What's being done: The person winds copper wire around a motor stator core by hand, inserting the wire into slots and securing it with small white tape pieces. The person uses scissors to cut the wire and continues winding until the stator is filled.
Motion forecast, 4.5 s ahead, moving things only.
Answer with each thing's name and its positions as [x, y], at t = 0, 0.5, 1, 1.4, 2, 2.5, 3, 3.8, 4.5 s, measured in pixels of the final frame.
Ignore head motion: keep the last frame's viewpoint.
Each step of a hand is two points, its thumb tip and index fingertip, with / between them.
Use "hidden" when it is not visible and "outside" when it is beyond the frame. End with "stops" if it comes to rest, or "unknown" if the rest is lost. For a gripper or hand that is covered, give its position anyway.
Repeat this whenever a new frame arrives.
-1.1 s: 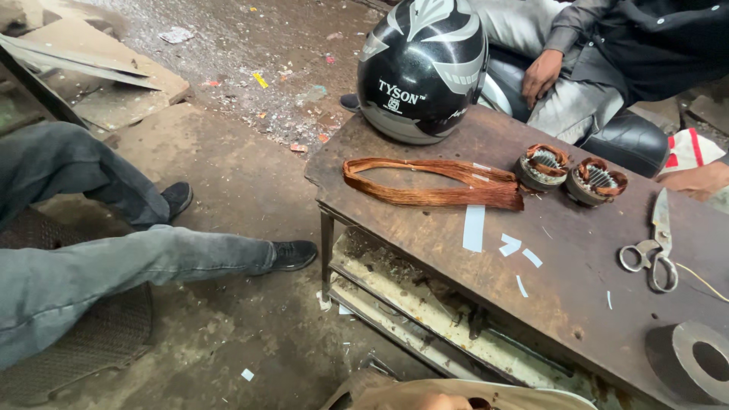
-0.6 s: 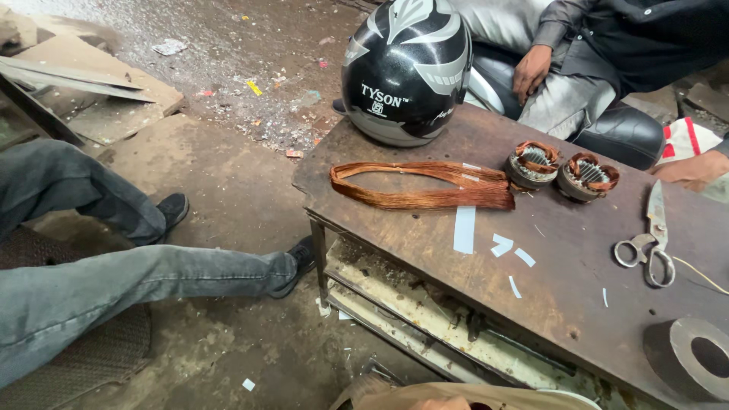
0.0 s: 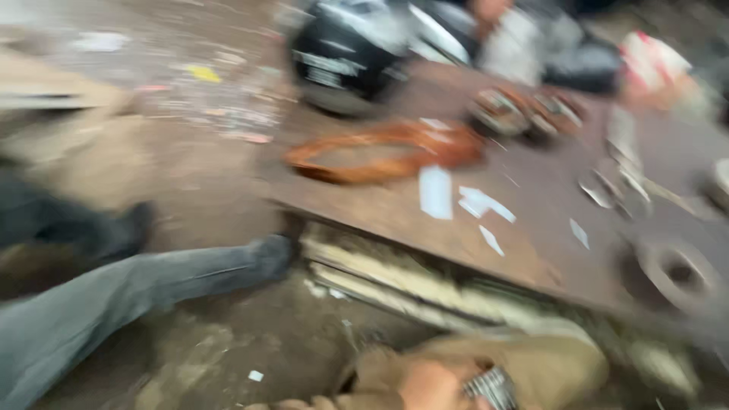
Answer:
small metal stator with copper windings: [491, 389] [492, 405] [499, 408] outside [497, 404] outside outside [516, 409] outside
left hand: [488, 390]/[488, 360] outside/[486, 383] outside/[492, 399] outside/[494, 406] outside/[491, 408] [493, 406]/[517, 408] outside outside/[496, 401] outside
right hand: [473, 359]/[520, 364] outside outside outside outside outside outside outside outside

